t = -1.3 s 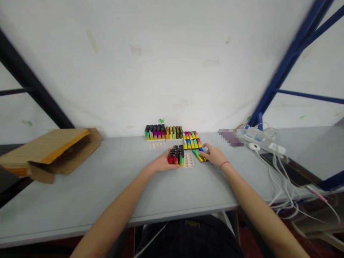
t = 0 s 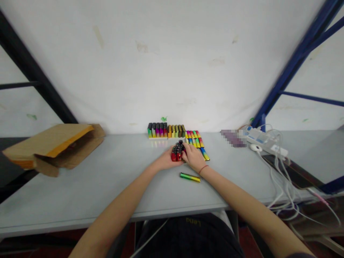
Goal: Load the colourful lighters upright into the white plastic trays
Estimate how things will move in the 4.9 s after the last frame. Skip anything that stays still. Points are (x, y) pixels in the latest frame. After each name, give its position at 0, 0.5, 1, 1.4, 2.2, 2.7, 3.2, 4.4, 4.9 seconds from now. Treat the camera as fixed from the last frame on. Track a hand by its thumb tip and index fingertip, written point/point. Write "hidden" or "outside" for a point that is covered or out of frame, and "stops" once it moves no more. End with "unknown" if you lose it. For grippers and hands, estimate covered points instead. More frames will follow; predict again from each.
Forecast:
white plastic tray: (182, 160) (182, 159) (180, 159) (169, 157) (170, 158) (169, 157) (169, 157) (163, 157) (167, 156)
green and yellow lighter: (190, 177) (190, 177) (190, 177) (190, 177) (190, 177) (190, 177) (190, 177) (175, 147) (190, 133)
purple and yellow lighter: hidden (177, 144) (177, 144) (177, 144) (177, 144) (177, 144) (177, 144) hidden (192, 133)
white and yellow lighter: hidden hidden hidden (184, 158) (184, 156) (186, 150) (190, 155) hidden hidden
bunch of pink and yellow lighters: (182, 147) (184, 149) (196, 145) (195, 156) hidden hidden hidden hidden (198, 155)
left hand: (182, 164)/(180, 148) (180, 163)/(179, 150) (176, 165)/(176, 149) (165, 164)/(163, 149) (166, 164)/(164, 148) (166, 163)/(164, 149) (166, 163)/(164, 150) (160, 164)/(159, 150) unknown
right hand: (183, 153)/(180, 145) (181, 150)/(181, 147) (198, 137)/(195, 141) (192, 151)/(191, 153) (184, 162)/(180, 154) (187, 160)/(182, 155) (188, 163)/(187, 159) (176, 147)/(175, 146) (187, 131)/(188, 130)

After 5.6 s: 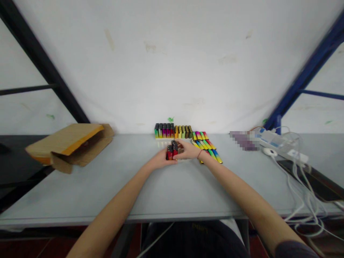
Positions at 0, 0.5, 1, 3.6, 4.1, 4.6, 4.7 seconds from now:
red and yellow lighter: hidden hidden hidden (171, 155) (171, 155) (173, 152) (181, 147)
left hand: (178, 163)/(178, 147) (178, 161)/(177, 153) (178, 162)/(177, 154) (177, 162)/(177, 151) (177, 162)/(177, 151) (178, 162)/(177, 157) (178, 162)/(177, 154)

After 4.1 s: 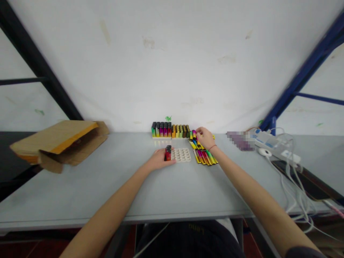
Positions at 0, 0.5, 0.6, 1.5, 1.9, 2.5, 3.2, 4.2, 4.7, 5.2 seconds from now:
red and yellow lighter: (168, 154) (170, 152) (178, 147) (220, 137) (223, 139) (219, 137) (216, 139) stops
green and yellow lighter: hidden hidden hidden hidden hidden hidden (170, 148) (222, 148) stops
purple and yellow lighter: hidden hidden (168, 153) (168, 153) (168, 153) (168, 153) (167, 153) (168, 151) (171, 153) (177, 149)
left hand: (175, 162)/(174, 151) (175, 162)/(174, 157) (176, 162)/(174, 154) (175, 159)/(174, 150) (175, 160)/(174, 151) (175, 160)/(174, 150) (173, 156)/(174, 155) (173, 153)/(172, 150) (176, 155)/(175, 143) (181, 149)/(179, 143)
right hand: (196, 135)/(194, 135) (166, 152)/(172, 155) (172, 146)/(177, 149) (218, 135)/(219, 135) (218, 135)/(222, 133) (217, 137)/(218, 135) (176, 152)/(169, 146) (223, 142)/(223, 139) (175, 153)/(173, 150) (190, 142)/(188, 138)

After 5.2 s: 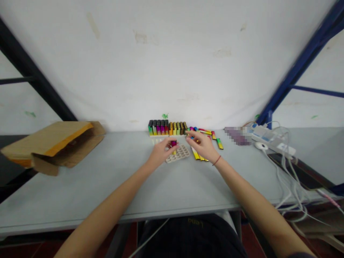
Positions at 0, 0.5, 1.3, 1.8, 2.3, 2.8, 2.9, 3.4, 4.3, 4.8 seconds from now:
white plastic tray: (177, 154) (177, 153) (180, 159) (176, 158) (176, 158) (174, 158) (167, 155) (139, 139) (129, 137) (137, 135)
white plastic tray: (159, 136) (159, 136) (159, 136) (159, 136) (159, 136) (159, 136) (159, 136) (159, 136) (158, 137) (163, 157)
purple and yellow lighter: (174, 146) (182, 136) (186, 143) (186, 145) (188, 141) (187, 141) (187, 141) (187, 141) hidden hidden
batch of rainbow lighters: (159, 128) (159, 128) (159, 128) (159, 128) (159, 128) (159, 128) (159, 128) (159, 128) (157, 129) (163, 148)
left hand: (178, 146)/(176, 140) (185, 133)/(184, 129) (189, 138)/(186, 138) (184, 143)/(184, 141) (187, 145)/(187, 144) (172, 164)/(175, 155) (163, 161)/(166, 155) (133, 142)/(136, 139) (131, 139)/(128, 137) (138, 138)/(136, 135)
right hand: (187, 139)/(185, 135) (199, 145)/(197, 146) (188, 166)/(188, 169) (188, 167)/(187, 169) (187, 167)/(188, 169) (188, 164)/(184, 163) (187, 164)/(182, 160) (186, 167)/(183, 167) (159, 133)/(156, 129) (167, 152)/(161, 149)

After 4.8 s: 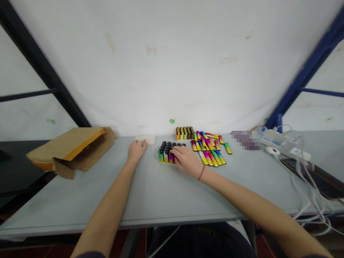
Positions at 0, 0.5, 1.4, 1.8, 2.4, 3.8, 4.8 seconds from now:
white plastic tray: (145, 140) (166, 137) stops
white plastic tray: (172, 162) (184, 173) (225, 193) (244, 197) (244, 161) (228, 145) (249, 157)
batch of rainbow lighters: (171, 153) (185, 163) (228, 181) (246, 183) (245, 151) (221, 147) (221, 147)
left hand: (146, 143)/(145, 140) (166, 139)/(165, 138) (195, 148)/(196, 143) stops
right hand: (175, 157)/(169, 154) (194, 176)/(199, 151) (233, 200)/(231, 167) (252, 198)/(253, 170) (251, 160)/(252, 151) (231, 136)/(229, 140) (250, 141)/(245, 147)

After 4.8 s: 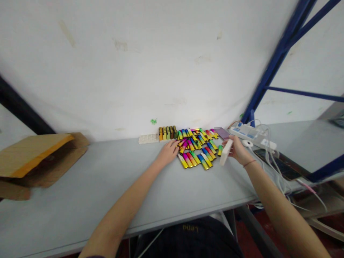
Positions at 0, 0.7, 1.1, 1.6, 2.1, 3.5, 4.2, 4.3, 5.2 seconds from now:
white plastic tray: (226, 152) (148, 151) (116, 153) (116, 145) (128, 140) (127, 142) (127, 142) (127, 142) (125, 149)
left hand: (178, 147)/(180, 142) (140, 156)/(144, 149) (102, 158)/(108, 149) (116, 149)/(119, 146) (130, 145)/(131, 143) (163, 162)/(165, 155) (163, 162)/(165, 156) (160, 159)/(162, 154) (128, 156)/(126, 154)
right hand: (227, 137)/(223, 143) (186, 146)/(186, 144) (162, 185)/(166, 185) (161, 189)/(163, 190) (162, 189)/(163, 189) (164, 182)/(165, 164) (163, 181)/(165, 165) (164, 182)/(165, 166) (167, 179)/(166, 178)

